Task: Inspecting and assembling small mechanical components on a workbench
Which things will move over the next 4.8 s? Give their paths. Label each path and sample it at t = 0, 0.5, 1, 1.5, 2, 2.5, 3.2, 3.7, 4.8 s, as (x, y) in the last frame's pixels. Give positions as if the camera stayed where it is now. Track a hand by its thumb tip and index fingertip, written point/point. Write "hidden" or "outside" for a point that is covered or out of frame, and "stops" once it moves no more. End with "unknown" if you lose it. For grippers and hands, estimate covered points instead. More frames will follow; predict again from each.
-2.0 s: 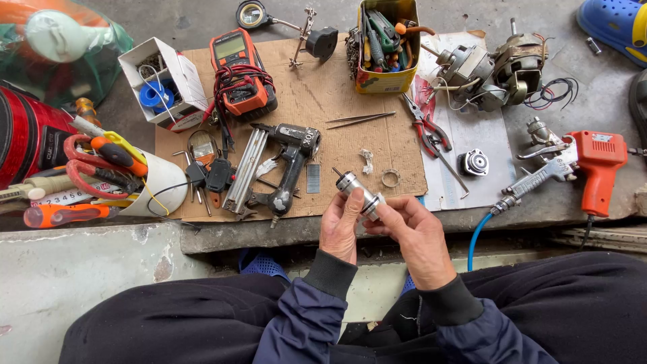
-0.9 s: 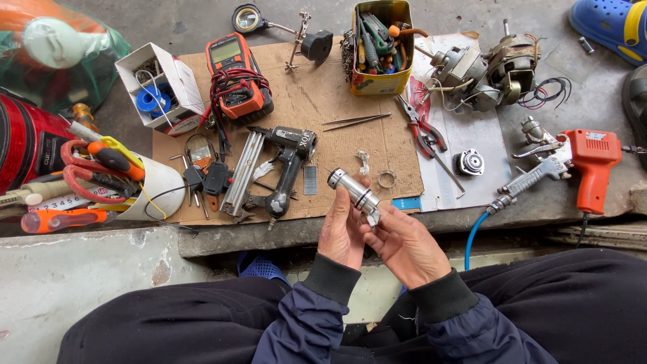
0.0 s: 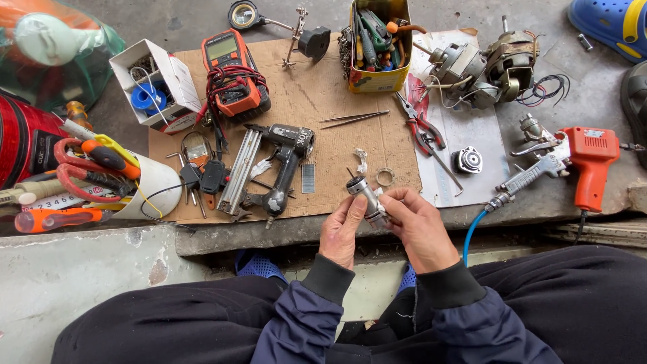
silver metal cylinder sleeve: (366, 199) (364, 204) (359, 207) (346, 203) (343, 206) (344, 208) (341, 206) (340, 207) (352, 205)
piston with long driver blade: (351, 173) (347, 181) hidden hidden hidden hidden hidden hidden (323, 184)
soiled crumpled tissue: (381, 209) (379, 198) (375, 196) (371, 194) (360, 205) (363, 202) (366, 208) (362, 213) (374, 236)
left hand: (363, 197)/(370, 185) (377, 199)/(374, 198) (339, 189)/(370, 193) (326, 191)/(349, 207) (329, 193)/(345, 208) (339, 196)/(350, 210) (330, 193)/(342, 207) (335, 194)/(345, 206) (348, 195)/(360, 194)
right hand: (380, 198)/(379, 196) (378, 202)/(379, 202) (369, 206)/(369, 209) (371, 203)/(374, 192) (362, 213)/(363, 212) (368, 205)/(369, 204) (369, 215)/(368, 209) (366, 216)/(365, 215) (368, 220)/(370, 200)

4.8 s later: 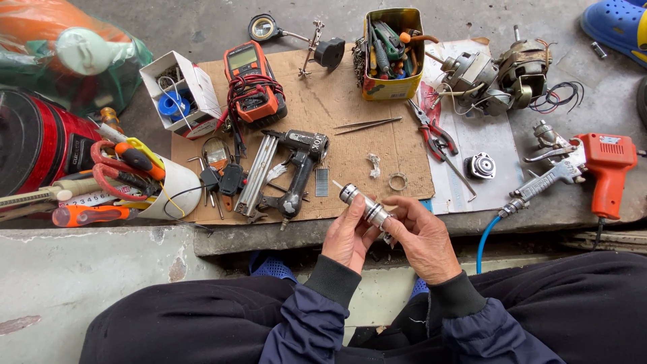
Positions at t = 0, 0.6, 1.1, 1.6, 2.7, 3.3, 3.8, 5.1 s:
silver metal cylinder sleeve: (365, 206) (354, 207) (367, 221) (367, 225) (344, 202) (336, 202) (327, 197) (306, 198)
piston with long driver blade: (338, 185) (333, 181) (372, 191) hidden hidden (354, 215) stops
soiled crumpled tissue: (387, 237) (393, 165) (387, 166) stops
left hand: (362, 196)/(373, 196) (352, 195)/(362, 198) (374, 212)/(376, 215) (373, 211)/(376, 215) (350, 195)/(350, 193) (341, 196)/(333, 195) (330, 189)/(324, 190) (303, 192)/(306, 191)
right hand: (381, 220)/(383, 201) (392, 164)/(394, 154) (374, 178)/(372, 184) (373, 189)/(372, 194) (371, 214)/(372, 206) (351, 224)/(360, 210) (356, 224)/(364, 208) (365, 228)/(371, 211)

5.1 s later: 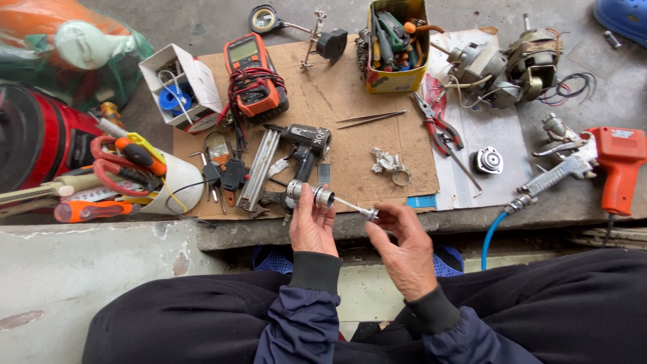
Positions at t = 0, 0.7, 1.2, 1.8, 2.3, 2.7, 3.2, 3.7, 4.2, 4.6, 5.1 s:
silver metal cylinder sleeve: (309, 195) (323, 193) (330, 188) (338, 189) (343, 189) (364, 133) (361, 135) (347, 136) stops
piston with long driver blade: (362, 210) (394, 197) (395, 190) (399, 193) (410, 190) (436, 176) (446, 172) (450, 170) (410, 182) (389, 187) (385, 191)
soiled crumpled tissue: (391, 163) (391, 163) (391, 163) (391, 163) (391, 163) (391, 163) (391, 163) (387, 155) (390, 189) (391, 193) (394, 197)
small white tissue scrap: (377, 160) (377, 160) (377, 160) (377, 160) (377, 160) (377, 160) (377, 160) (379, 157) (383, 173) (387, 180) (392, 183)
left hand: (306, 189)/(309, 188) (312, 188)/(336, 182) (318, 185)/(340, 180) (321, 180)/(339, 187) (335, 183)/(345, 190) (373, 139)/(364, 148) (363, 145)/(353, 127) (373, 163)/(369, 161) (385, 187)/(379, 185) (381, 193)/(381, 187) (392, 193)/(387, 196)
right hand: (369, 226)/(375, 208) (407, 211)/(410, 204) (416, 204)/(411, 203) (420, 200)/(404, 208) (431, 199)/(416, 205) (456, 190)/(443, 196) (465, 185)/(451, 190) (469, 186)/(453, 191) (430, 190)/(412, 198) (410, 194)/(397, 206) (405, 195)/(395, 209)

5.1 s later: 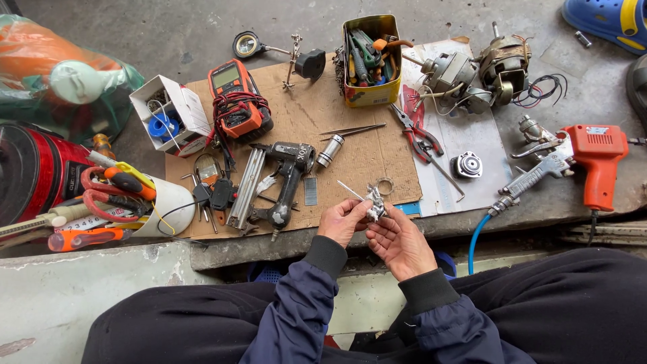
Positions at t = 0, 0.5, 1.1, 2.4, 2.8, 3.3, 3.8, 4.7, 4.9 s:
soiled crumpled tissue: (375, 207) (376, 205) (374, 211) (339, 183) (370, 206) (373, 212) (360, 214) (366, 202) (365, 202)
small white tissue scrap: (372, 194) (371, 195) (371, 199) (361, 202) stops
left hand: (373, 203)/(370, 207) (373, 212)/(371, 204) (373, 205)/(369, 208) (337, 188)/(336, 192) (368, 207)/(366, 204) (370, 209)/(368, 206) (359, 208)/(357, 206) (363, 214)/(365, 210) (361, 213)/(364, 212)
right hand: (385, 205)/(377, 220) (387, 203)/(380, 217) (383, 209)/(376, 222) (392, 211)/(380, 223) (392, 211)/(381, 222) (389, 211)/(378, 223) (382, 211)/(370, 214) (376, 225)/(381, 208) (368, 228)/(377, 210)

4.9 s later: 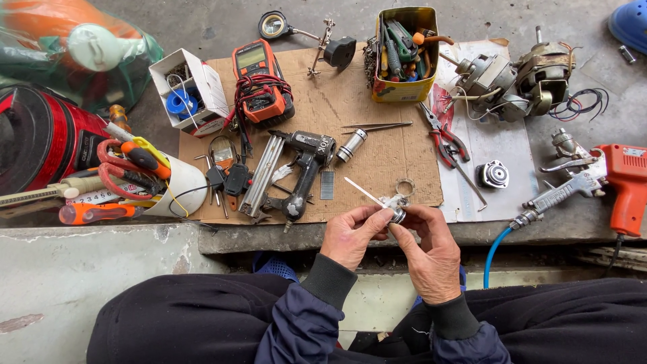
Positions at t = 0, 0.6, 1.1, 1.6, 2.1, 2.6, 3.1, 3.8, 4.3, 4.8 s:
soiled crumpled tissue: (397, 202) (397, 203) (392, 201) (389, 201) (389, 203) (390, 204) (390, 205) (390, 207) (388, 205) (384, 202)
right hand: (395, 229)/(405, 211) (395, 229)/(405, 208) (394, 221)/(401, 205) (409, 212)/(405, 213) (406, 212)/(404, 214) (405, 216)/(405, 216) (409, 217)/(408, 214) (410, 217)/(409, 219) (412, 217)/(412, 219) (396, 223)/(405, 208)

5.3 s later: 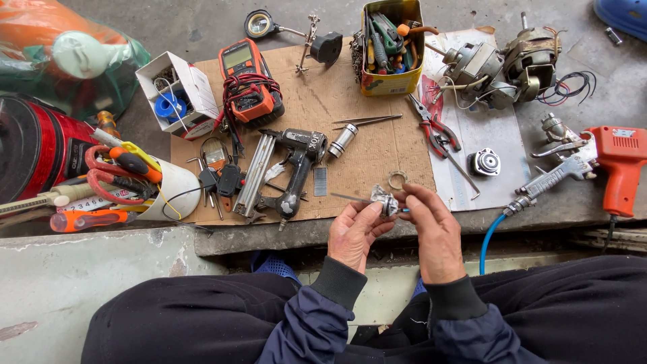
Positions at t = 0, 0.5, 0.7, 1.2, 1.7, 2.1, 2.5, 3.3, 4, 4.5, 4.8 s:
piston with long driver blade: (372, 202) (382, 207) (383, 207) (377, 201) (402, 212) (404, 213) (404, 213) (405, 213) (400, 214) stops
soiled crumpled tissue: (382, 199) (387, 210) (387, 209) (387, 207) (392, 226) (388, 220) (384, 217) hidden hidden (377, 235) (378, 235)
left hand: (381, 206)/(378, 203) (388, 215)/(382, 212) (389, 216)/(381, 210) (382, 212)/(375, 207) (394, 223)/(392, 215) (383, 214)/(390, 208) (378, 212)/(382, 206) (389, 217)/(386, 210) (383, 215)/(380, 210) (385, 226)/(391, 209) (386, 219)/(390, 208)
right hand: (409, 198)/(405, 185) (396, 205)/(394, 199) (395, 204)/(396, 196) (409, 200)/(405, 191) (400, 204)/(400, 205) (411, 200)/(410, 199) (415, 198)/(414, 201) (414, 199)/(416, 206) (408, 201)/(410, 207) (411, 205)/(412, 208) (413, 204)/(413, 206)

